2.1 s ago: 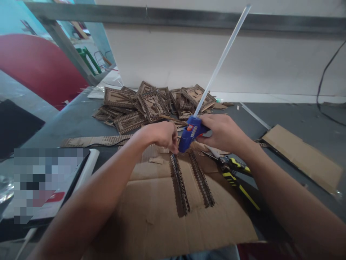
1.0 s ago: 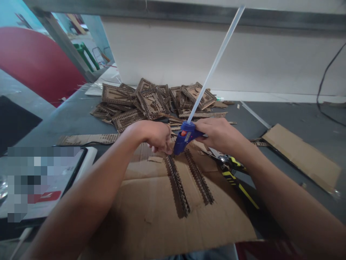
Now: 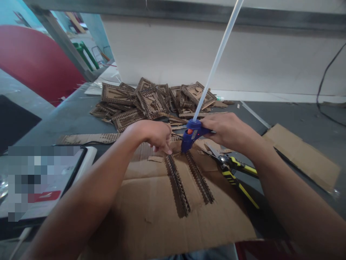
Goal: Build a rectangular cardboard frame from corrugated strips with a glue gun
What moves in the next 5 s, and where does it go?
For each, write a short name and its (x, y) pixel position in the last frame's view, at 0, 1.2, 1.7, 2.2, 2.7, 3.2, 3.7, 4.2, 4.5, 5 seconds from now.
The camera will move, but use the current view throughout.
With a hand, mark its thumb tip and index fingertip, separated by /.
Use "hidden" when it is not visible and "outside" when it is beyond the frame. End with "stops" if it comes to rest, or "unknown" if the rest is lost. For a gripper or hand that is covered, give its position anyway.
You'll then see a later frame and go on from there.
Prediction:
blue hot glue gun: (194, 134) (205, 121) (202, 125) (197, 129) (197, 132) stops
short corrugated cardboard strip: hidden (174, 133) (175, 135) (169, 130) (178, 153) (178, 151) (176, 149) (177, 151) (177, 152) (172, 148)
left hand: (171, 155)/(162, 152) (171, 141)/(174, 137) (171, 140)/(173, 138) (169, 137)/(170, 137) (179, 155)/(177, 159) (179, 156)/(178, 159) (177, 154)/(178, 157) (176, 156)/(177, 158) (179, 154)/(178, 154) (178, 153)/(179, 154)
right hand: (203, 131)/(200, 135) (211, 124)/(213, 122) (206, 128)/(210, 125) (203, 131)/(204, 127) (204, 135)/(205, 132) (204, 137)/(206, 134) (205, 137)/(207, 135) (205, 137)/(207, 135) (204, 137)/(207, 135) (204, 135)/(205, 132)

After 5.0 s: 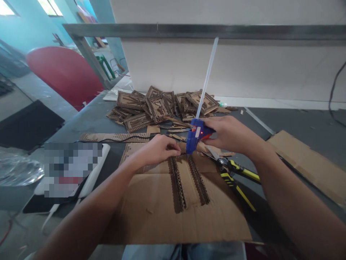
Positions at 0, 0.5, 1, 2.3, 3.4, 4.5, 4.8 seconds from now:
blue hot glue gun: (196, 134) (194, 136) (191, 140) (192, 144) (191, 139) (190, 141) (192, 139)
short corrugated cardboard strip: (174, 148) (170, 142) (169, 141) (175, 115) (172, 135) stops
left hand: (179, 153)/(181, 154) (179, 144)/(181, 143) (179, 143)/(180, 142) (198, 112)/(193, 114) (180, 132)/(182, 131) (177, 133)/(180, 133) (176, 133)/(180, 133)
right hand: (204, 137)/(205, 135) (199, 137)/(201, 134) (198, 140)/(198, 138) (200, 142)/(204, 140) (198, 139)/(199, 136) (199, 138)/(200, 140) (203, 137)/(204, 141)

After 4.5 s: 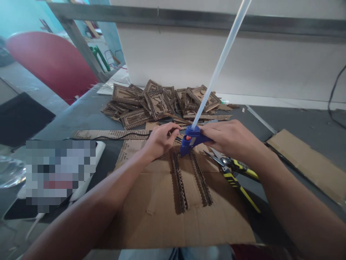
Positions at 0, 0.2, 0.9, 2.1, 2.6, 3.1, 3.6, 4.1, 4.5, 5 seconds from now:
blue hot glue gun: (192, 139) (195, 137) (199, 137) (209, 128) (208, 130) (208, 129) (208, 128) (207, 129) (206, 129) (205, 132)
short corrugated cardboard strip: (171, 133) (170, 132) (162, 127) (184, 154) (184, 154) (184, 151) (185, 154) (187, 154) (186, 153) (179, 153)
left hand: (177, 131)/(180, 130) (177, 130)/(180, 130) (168, 127)/(169, 127) (187, 160)/(181, 161) (185, 158)/(182, 161) (187, 157)/(188, 154) (186, 156)/(189, 160) (184, 155)/(190, 160) (183, 155)/(187, 156) (177, 156)/(179, 152)
right hand: (202, 137)/(202, 139) (206, 135)/(207, 140) (210, 135)/(208, 139) (217, 132)/(228, 133) (214, 134)/(224, 134) (215, 133)/(226, 134) (215, 133)/(226, 133) (213, 134)/(224, 134) (214, 133)/(224, 133) (213, 134)/(221, 134)

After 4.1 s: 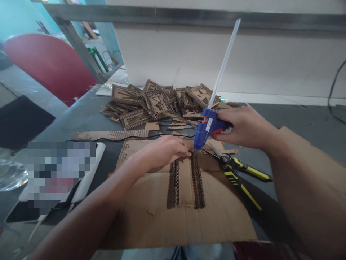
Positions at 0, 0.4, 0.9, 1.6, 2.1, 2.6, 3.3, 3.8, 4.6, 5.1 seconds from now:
blue hot glue gun: (207, 128) (206, 128) (205, 130) (214, 133) (224, 132) (223, 129) (205, 138) (201, 141) (208, 140) (210, 139)
rectangular cardboard frame with corrugated edges: (188, 179) (187, 178) (186, 180) (186, 168) (187, 167) (185, 192) (190, 183) stops
short corrugated cardboard strip: (187, 153) (186, 152) (179, 153) (163, 161) (165, 164) (182, 225) (192, 207) stops
left hand: (184, 154)/(191, 160) (183, 154)/(187, 155) (177, 156)/(180, 152) (168, 154)/(165, 156) (163, 162)/(173, 162) (181, 224)/(179, 220) (177, 144)/(177, 146) (177, 151)/(178, 145) (181, 164)/(178, 154) (164, 134)/(166, 134)
right hand: (213, 132)/(224, 132) (214, 131)/(224, 132) (212, 133)/(221, 133) (217, 138)/(227, 141) (222, 138)/(234, 142) (220, 136)/(235, 142) (209, 144)/(211, 141) (209, 146)/(207, 144) (217, 143)/(214, 143) (216, 142)/(218, 143)

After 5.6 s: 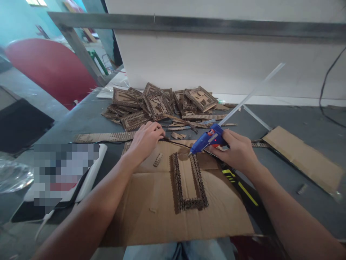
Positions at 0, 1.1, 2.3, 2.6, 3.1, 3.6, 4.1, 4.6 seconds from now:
blue hot glue gun: (210, 139) (214, 136) (213, 137) (213, 138) (205, 159) (194, 177) (193, 174) (193, 174)
short corrugated cardboard strip: (158, 160) (177, 152) (174, 152) (173, 151) (173, 151) (173, 153) stops
left hand: (162, 136)/(163, 136) (181, 153)/(184, 154) (179, 154)/(181, 158) (178, 154)/(181, 156) (180, 154)/(180, 155) (179, 154)/(178, 157) stops
right hand: (211, 143)/(219, 146) (215, 140)/(223, 143) (214, 141)/(223, 145) (214, 141)/(221, 144) (207, 159)/(210, 156) (201, 175)/(196, 170) (199, 174)/(194, 166) (200, 174)/(194, 166)

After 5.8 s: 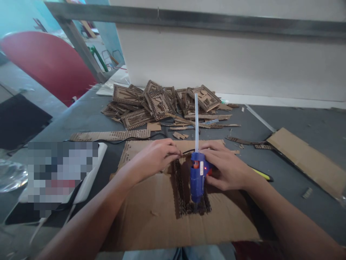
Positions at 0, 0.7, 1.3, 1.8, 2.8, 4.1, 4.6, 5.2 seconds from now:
blue hot glue gun: (198, 174) (198, 175) (197, 175) (195, 172) (221, 147) (202, 142) (202, 143) (207, 141)
short corrugated cardboard strip: (174, 155) hidden hidden hidden hidden (179, 144) stops
left hand: (179, 156)/(181, 159) (179, 156)/(180, 160) (180, 152)/(180, 156) (179, 154)/(179, 158) (182, 155)/(187, 155) (182, 143)/(181, 146) (182, 146)/(181, 148) (180, 147)/(179, 148)
right hand: (204, 175)/(198, 166) (203, 175)/(196, 165) (204, 174)/(202, 169) (203, 173)/(197, 165) (213, 150)/(218, 146) (209, 146)/(207, 142) (212, 145)/(207, 139) (217, 144)/(210, 138)

